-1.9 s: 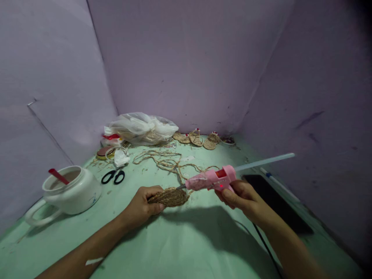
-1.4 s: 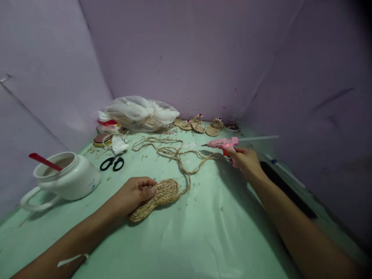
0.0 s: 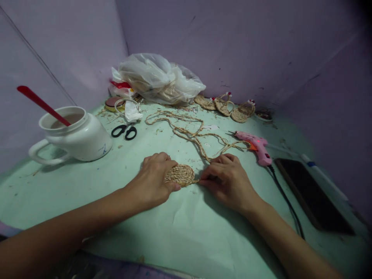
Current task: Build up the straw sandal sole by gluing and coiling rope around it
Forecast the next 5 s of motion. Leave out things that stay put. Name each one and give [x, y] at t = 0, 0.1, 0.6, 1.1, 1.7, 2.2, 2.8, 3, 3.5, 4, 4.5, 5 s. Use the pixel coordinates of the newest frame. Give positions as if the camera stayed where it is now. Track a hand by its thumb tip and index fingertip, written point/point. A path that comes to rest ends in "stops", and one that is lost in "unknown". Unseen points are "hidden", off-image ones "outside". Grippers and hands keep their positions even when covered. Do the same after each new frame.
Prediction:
woven straw sandal sole: [171, 177] [171, 177] [173, 176] [174, 179] [177, 180] [177, 181] [177, 182] [182, 181] [184, 182] [184, 182] [184, 185] [175, 182]
left hand: [178, 184]/[178, 172] [178, 184]/[178, 171] [178, 185]/[179, 172] [176, 186]/[182, 173] [177, 186]/[184, 172] [178, 190]/[185, 174] [178, 191]/[186, 176] [186, 191]/[188, 175] [188, 192]/[189, 180] [188, 193]/[189, 180] [187, 194]/[190, 179] [171, 191]/[180, 176]
right hand: [201, 180]/[203, 182] [202, 180]/[203, 182] [203, 171]/[197, 173] [201, 175]/[199, 175] [205, 176]/[197, 173] [202, 175]/[196, 176] [194, 197]/[194, 183] [195, 196]/[194, 178] [198, 195]/[196, 176] [198, 194]/[199, 176] [208, 193]/[207, 179] [194, 194]/[190, 189]

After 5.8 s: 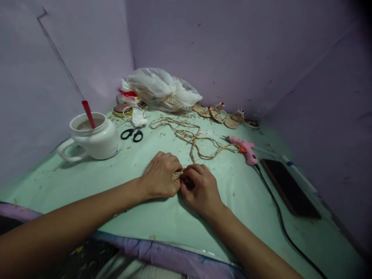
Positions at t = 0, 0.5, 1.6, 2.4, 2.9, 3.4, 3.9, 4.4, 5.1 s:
woven straw sandal sole: [177, 175] [174, 177] [182, 174] [180, 173] [184, 170] [184, 170] [179, 170] [182, 176] [187, 162]
left hand: [178, 177]/[180, 175] [174, 181]/[178, 180] [173, 183]/[176, 164] [178, 181]/[180, 178] [176, 182]/[183, 169] [174, 184]/[182, 176] [163, 148]/[167, 142] [169, 180]/[173, 170] [175, 143]/[162, 119]
right hand: [185, 183]/[181, 182] [182, 183]/[177, 177] [214, 167]/[215, 165] [189, 181]/[184, 179] [200, 185]/[197, 182] [196, 185]/[193, 183] [225, 163]/[223, 159] [215, 165]/[219, 156] [202, 174]/[199, 159]

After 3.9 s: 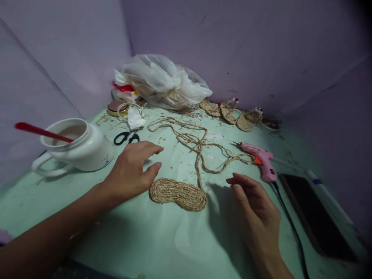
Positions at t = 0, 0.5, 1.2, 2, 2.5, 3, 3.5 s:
woven straw sandal sole: [177, 194] [180, 199] [186, 194] [184, 175] [185, 174] [187, 170] [189, 171]
pink hot glue gun: [259, 157] [259, 157] [259, 157] [259, 157] [259, 156] [267, 154] [258, 160]
left hand: [159, 163]/[164, 153] [165, 202]/[171, 187] [172, 164]/[157, 130] [194, 191]/[185, 184] stops
right hand: [236, 187]/[234, 177] [224, 188]/[228, 174] [206, 212]/[203, 180] [253, 171]/[255, 161] [255, 162]/[266, 167] [264, 157]/[269, 163] [253, 183]/[253, 177]

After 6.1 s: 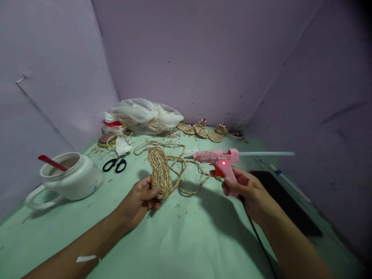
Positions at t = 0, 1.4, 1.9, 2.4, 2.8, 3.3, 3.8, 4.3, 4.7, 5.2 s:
pink hot glue gun: [220, 160] [212, 173] [209, 173] [209, 173] [209, 172] [209, 174] [208, 176] [208, 177] [206, 180] [205, 184]
right hand: [223, 178]/[218, 173] [216, 182]/[214, 197] [213, 181]/[212, 198] [213, 182]/[211, 197] [213, 182]/[209, 194] [213, 182]/[206, 193] [213, 184]/[207, 195] [213, 186]/[210, 199] [212, 189]/[209, 201] [212, 192]/[210, 203]

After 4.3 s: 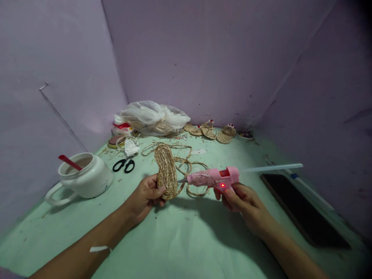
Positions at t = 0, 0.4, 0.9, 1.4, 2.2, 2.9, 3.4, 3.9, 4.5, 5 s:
woven straw sandal sole: [166, 171] [165, 171] [166, 171] [174, 178] [176, 182] [175, 180] [173, 180] [172, 185] [166, 189] [146, 179]
pink hot glue gun: [217, 179] [215, 182] [214, 186] [230, 170] [226, 171] [224, 174] [227, 172] [231, 149] [233, 157] [233, 157]
left hand: [171, 190]/[170, 185] [169, 188]/[168, 182] [171, 190]/[169, 186] [174, 196]/[176, 191] [175, 200]/[178, 194] [175, 199]/[178, 193] [175, 197]/[176, 193] [172, 200]/[171, 195] [168, 201]/[166, 199] [145, 191]/[147, 186]
right hand: [224, 188]/[220, 202] [222, 191]/[219, 204] [222, 194]/[219, 206] [234, 180]/[220, 187] [231, 182]/[222, 189] [229, 184]/[223, 193] [234, 179]/[231, 191] [233, 152]/[236, 157] [200, 186]/[187, 183] [195, 164]/[194, 162]

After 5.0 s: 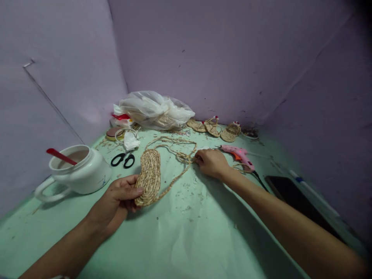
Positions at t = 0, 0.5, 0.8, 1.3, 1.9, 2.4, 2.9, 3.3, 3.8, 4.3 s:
woven straw sandal sole: [149, 177] [161, 191] [173, 200] stops
braided straw rope: [186, 158] [203, 145] [195, 157] [195, 160] [191, 161] [204, 159] [203, 161] [205, 160] [208, 157] [210, 157]
left hand: [147, 191]/[149, 185] [155, 205]/[163, 196] [166, 211]/[171, 208] [163, 207]/[171, 196] [163, 211]/[171, 206] [164, 210]/[172, 204] [164, 210]/[171, 205] [169, 219]/[169, 213] [170, 221]/[164, 217] [170, 224]/[168, 211]
right hand: [199, 162]/[198, 160] [214, 121]/[216, 129] [189, 225]/[185, 218] [193, 219]/[191, 226] [188, 225]/[189, 232] [190, 222]/[187, 225] [182, 212]/[183, 215] [184, 208]/[188, 212] [189, 202]/[192, 205] [188, 199]/[189, 179]

